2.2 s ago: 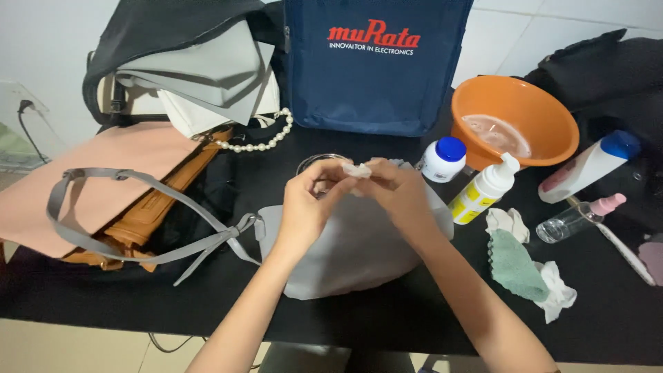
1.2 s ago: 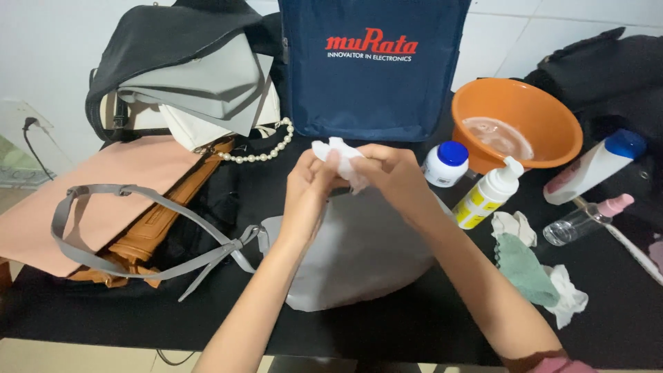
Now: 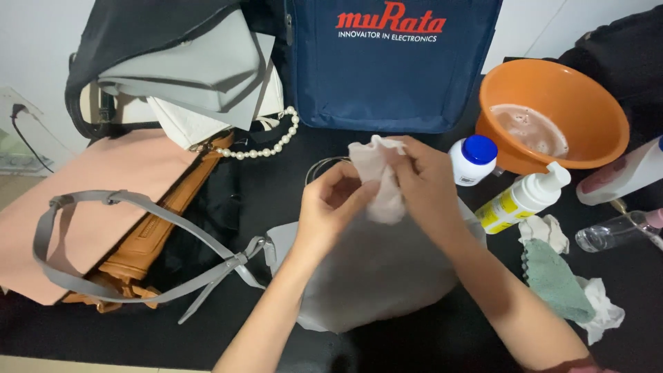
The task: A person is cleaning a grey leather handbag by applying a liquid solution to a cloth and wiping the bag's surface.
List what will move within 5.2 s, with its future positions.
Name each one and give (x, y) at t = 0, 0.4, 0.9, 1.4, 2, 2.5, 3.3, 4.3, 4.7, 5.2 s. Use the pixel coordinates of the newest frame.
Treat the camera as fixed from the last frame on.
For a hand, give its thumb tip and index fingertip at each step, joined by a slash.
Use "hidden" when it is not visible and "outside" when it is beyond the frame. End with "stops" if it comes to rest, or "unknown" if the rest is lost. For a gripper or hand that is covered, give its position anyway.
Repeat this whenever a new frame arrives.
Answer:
white wipe cloth: (380, 178) (360, 187) (358, 195) (384, 169) (366, 183) (378, 155) (397, 203) (405, 241) (360, 291) (404, 257)
left hand: (379, 185)/(369, 186) (331, 167)/(342, 170) (375, 189)/(368, 196) (372, 184)/(372, 204) (354, 174)/(366, 183) (341, 163)/(339, 160) (311, 155)/(316, 156) (292, 256)/(289, 236) (288, 260)/(287, 245) (288, 266)/(286, 252)
right hand: (391, 141)/(377, 142) (375, 159)/(365, 161) (369, 175)/(359, 142) (402, 131)/(377, 130) (383, 172)/(377, 127) (392, 154)/(394, 159) (394, 189)/(395, 165) (381, 292)/(380, 238) outside/(342, 296) (361, 310)/(385, 253)

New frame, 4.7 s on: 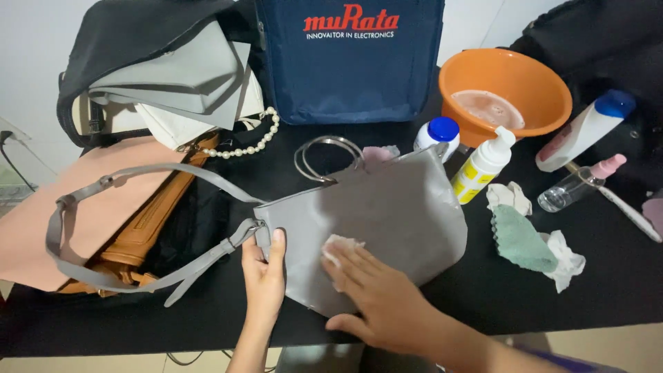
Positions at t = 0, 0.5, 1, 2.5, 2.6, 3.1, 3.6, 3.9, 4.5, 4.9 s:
white wipe cloth: (341, 252) (379, 220) (354, 224) (262, 172) (237, 180) (275, 165) (300, 211) (262, 201) (370, 183) (303, 234)
grey leather handbag with ring handles: (363, 226) (360, 227) (337, 199) (323, 186) (324, 185) (321, 181) (317, 181) (318, 181) (316, 184) (323, 181)
left hand: (275, 233)/(274, 223) (276, 239)/(274, 231) (248, 229)/(256, 218) (218, 187)/(252, 206) (216, 190)/(250, 204) (210, 176)/(249, 180) (208, 180)/(244, 174) (210, 191)/(241, 175) (209, 178)/(250, 197) (249, 186)/(238, 172)
right hand: (327, 324)/(325, 259) (344, 270)/(362, 219) (353, 262)/(348, 222) (246, 218)/(249, 166) (222, 237)/(226, 176) (260, 209)/(263, 162) (293, 248)/(293, 202) (244, 259)/(250, 205) (354, 218)/(362, 183) (286, 294)/(285, 249)

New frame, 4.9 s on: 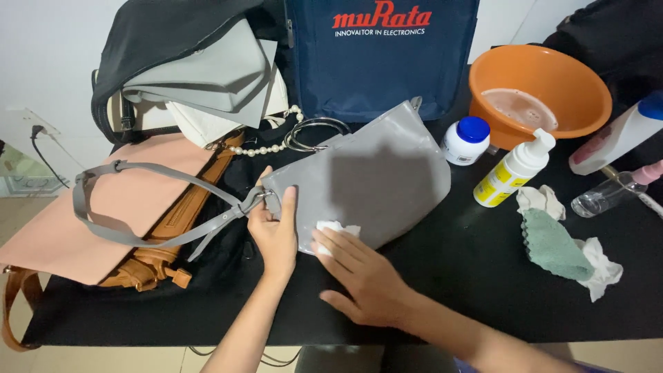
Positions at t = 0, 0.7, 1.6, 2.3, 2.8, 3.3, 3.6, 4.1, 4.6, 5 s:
white wipe cloth: (334, 234) (382, 201) (379, 195) (346, 180) (324, 171) (351, 207) (351, 191) (317, 184) (293, 203) (327, 163)
left hand: (282, 185)/(270, 171) (287, 186)/(267, 166) (289, 186)/(269, 168) (286, 192)/(271, 180) (274, 195)/(279, 197) (269, 189)/(272, 184) (268, 190)/(283, 200) (254, 188)/(284, 208) (248, 194)/(278, 211) (250, 195)/(277, 212)
right hand: (317, 293)/(315, 249) (355, 245)/(359, 204) (366, 241)/(365, 198) (335, 214)/(326, 174) (300, 194)/(307, 158) (348, 246)/(333, 212) (332, 235)/(329, 201) (307, 233)/(307, 189) (287, 266)/(278, 214) (306, 207)/(307, 164)

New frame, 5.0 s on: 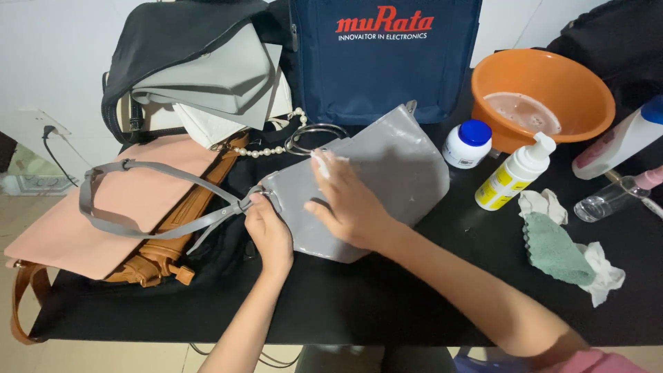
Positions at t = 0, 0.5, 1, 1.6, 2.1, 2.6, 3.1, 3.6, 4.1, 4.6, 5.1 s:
white wipe cloth: (328, 163) (348, 172) (347, 207) (329, 225) (327, 228) (384, 183) (404, 175) (415, 184) (399, 209) (391, 224) (376, 227)
left hand: (253, 194)/(279, 211) (252, 196)/(277, 217) (254, 197)/(278, 217) (262, 195)/(278, 219) (273, 193)/(279, 203) (286, 190)/(280, 191) (290, 199)/(280, 200) (297, 194)/(287, 194) (295, 188)/(288, 197) (290, 191)/(278, 200) (287, 195)/(280, 193)
right hand: (308, 206)/(308, 164) (330, 218)/(331, 181) (337, 244)/(340, 211) (329, 259)/(324, 236) (324, 271)/(311, 239) (372, 216)/(369, 187) (397, 201)/(390, 176) (412, 211)/(406, 183) (398, 238)/(387, 211) (397, 258)/(384, 224) (367, 264)/(363, 227)

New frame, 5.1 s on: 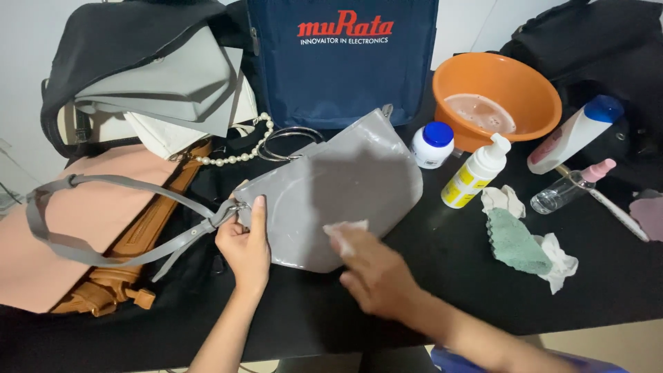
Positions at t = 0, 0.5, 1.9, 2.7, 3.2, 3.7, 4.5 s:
white wipe cloth: (345, 233) (307, 257) (300, 218) (279, 176) (328, 212) (258, 188) (386, 179)
left hand: (254, 204)/(247, 202) (253, 203)/(249, 239) (237, 209)/(245, 215) (233, 209)/(252, 231) (233, 210)/(251, 233) (226, 212)/(253, 232) (261, 202)/(238, 184)
right hand: (338, 271)/(333, 234) (300, 301)/(294, 263) (291, 264)/(295, 223) (264, 222)/(258, 184) (336, 250)/(323, 220) (255, 243)/(239, 205) (374, 212)/(372, 183)

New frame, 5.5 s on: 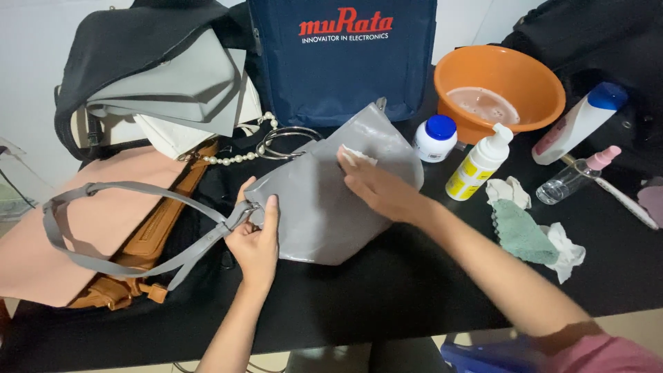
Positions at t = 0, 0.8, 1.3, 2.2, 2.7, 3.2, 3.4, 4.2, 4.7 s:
white wipe cloth: (356, 157) (365, 118) (333, 145) (357, 141) (348, 143) (353, 136) (349, 137) (295, 159) (317, 157)
left hand: (272, 197)/(251, 178) (274, 200)/(251, 179) (274, 200)/(252, 181) (265, 206)/(249, 186) (264, 200)/(251, 180) (278, 197)/(263, 182) (276, 196)/(260, 179) (274, 204)/(264, 176) (228, 187)/(263, 169)
right hand: (346, 180)/(339, 152) (338, 150)/(337, 126) (322, 168)/(317, 147) (340, 162)/(339, 138) (321, 169)/(316, 149) (329, 155)/(340, 135) (335, 155)/(339, 143) (284, 195)/(272, 167) (300, 214)/(303, 167)

